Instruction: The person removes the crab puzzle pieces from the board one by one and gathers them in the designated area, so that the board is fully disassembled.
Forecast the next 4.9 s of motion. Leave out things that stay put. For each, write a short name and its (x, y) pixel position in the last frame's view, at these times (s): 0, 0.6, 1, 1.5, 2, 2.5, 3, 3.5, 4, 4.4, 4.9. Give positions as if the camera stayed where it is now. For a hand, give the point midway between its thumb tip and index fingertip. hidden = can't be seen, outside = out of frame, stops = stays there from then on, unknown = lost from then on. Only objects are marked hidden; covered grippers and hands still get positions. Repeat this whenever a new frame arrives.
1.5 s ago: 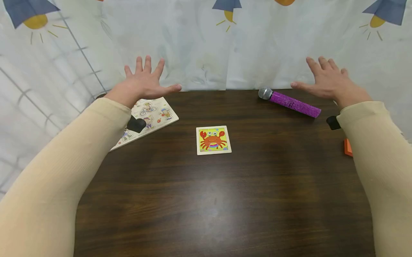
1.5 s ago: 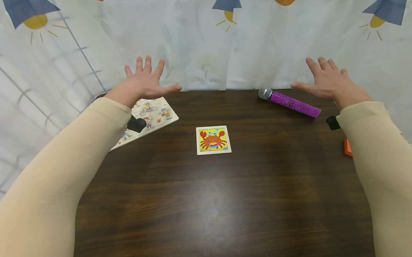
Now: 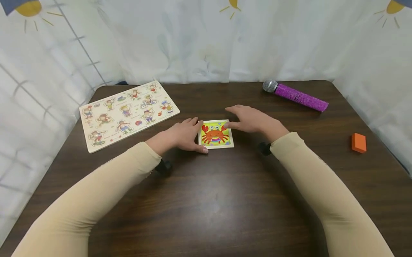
yellow corner puzzle piece with red claw: (205, 128) (205, 128) (205, 128) (205, 128) (205, 128) (205, 128) (209, 129) (210, 130) (210, 130) (216, 122) (246, 123)
left hand: (198, 135) (207, 138) (209, 141) (209, 147) (209, 149) unknown
right hand: (220, 117) (213, 132) (213, 134) (212, 134) (209, 134) (208, 133) (207, 129) (207, 127) (207, 128) (213, 119) (242, 121)

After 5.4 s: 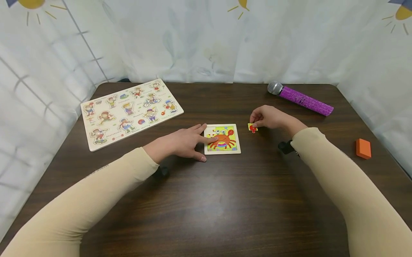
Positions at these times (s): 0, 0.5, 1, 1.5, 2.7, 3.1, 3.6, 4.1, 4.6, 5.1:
yellow puzzle piece with crab eyes: (220, 130) (220, 130) (220, 130) (220, 130) (218, 129) (218, 130) (222, 128) (249, 117) (270, 125) (269, 127)
right hand: (248, 124) (240, 121) (212, 131) (211, 132) (212, 130) (212, 131) (215, 126) (243, 115) (264, 123) (262, 125)

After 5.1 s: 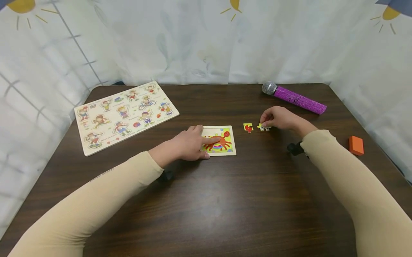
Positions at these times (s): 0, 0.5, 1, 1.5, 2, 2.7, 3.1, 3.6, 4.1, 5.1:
yellow and blue corner puzzle piece with red claw: (226, 133) (226, 133) (226, 133) (226, 133) (226, 133) (226, 131) (225, 131) (244, 120) (281, 122) (280, 127)
right hand: (257, 125) (257, 125) (254, 122) (221, 132) (218, 135) (218, 133) (217, 130) (238, 118) (274, 119) (273, 125)

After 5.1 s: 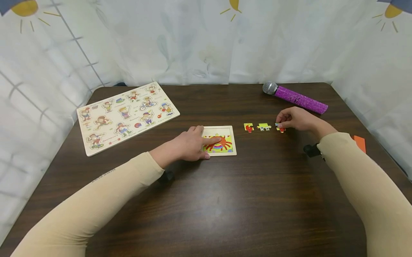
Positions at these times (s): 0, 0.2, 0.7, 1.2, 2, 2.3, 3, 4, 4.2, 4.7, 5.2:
yellow and orange edge puzzle piece: (209, 138) (209, 138) (209, 138) (209, 138) (209, 138) (209, 138) (209, 138) (227, 123) (244, 126) (251, 138) (252, 139)
right hand: (274, 125) (274, 124) (273, 122) (240, 125) (218, 138) (209, 139) (206, 138) (224, 123) (240, 126) (248, 137) (248, 138)

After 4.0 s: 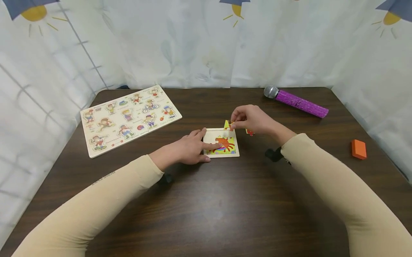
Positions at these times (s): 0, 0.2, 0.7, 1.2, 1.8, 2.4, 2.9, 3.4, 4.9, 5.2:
yellow and orange edge puzzle piece: (229, 126) (246, 128) (253, 141) stops
orange crab body puzzle piece: (221, 141) (221, 141) (221, 141) (221, 141) (221, 141) (221, 141) (221, 141) (221, 141) (221, 138) (236, 130)
right hand: (226, 126) (242, 129) (250, 140) (250, 141) (250, 141) (250, 140) (229, 135) (214, 141) (215, 136) (233, 127)

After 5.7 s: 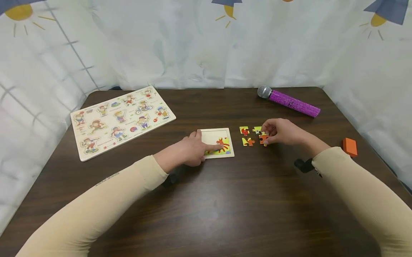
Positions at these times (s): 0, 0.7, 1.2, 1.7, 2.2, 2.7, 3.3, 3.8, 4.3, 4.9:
orange and yellow puzzle piece with crab legs: (224, 141) (224, 141) (224, 141) (224, 141) (224, 141) (224, 141) (223, 142) (247, 134) (278, 138) (277, 142)
right hand: (258, 137) (256, 141) (256, 140) (256, 139) (229, 136) (218, 142) (218, 141) (242, 133) (274, 137) (273, 140)

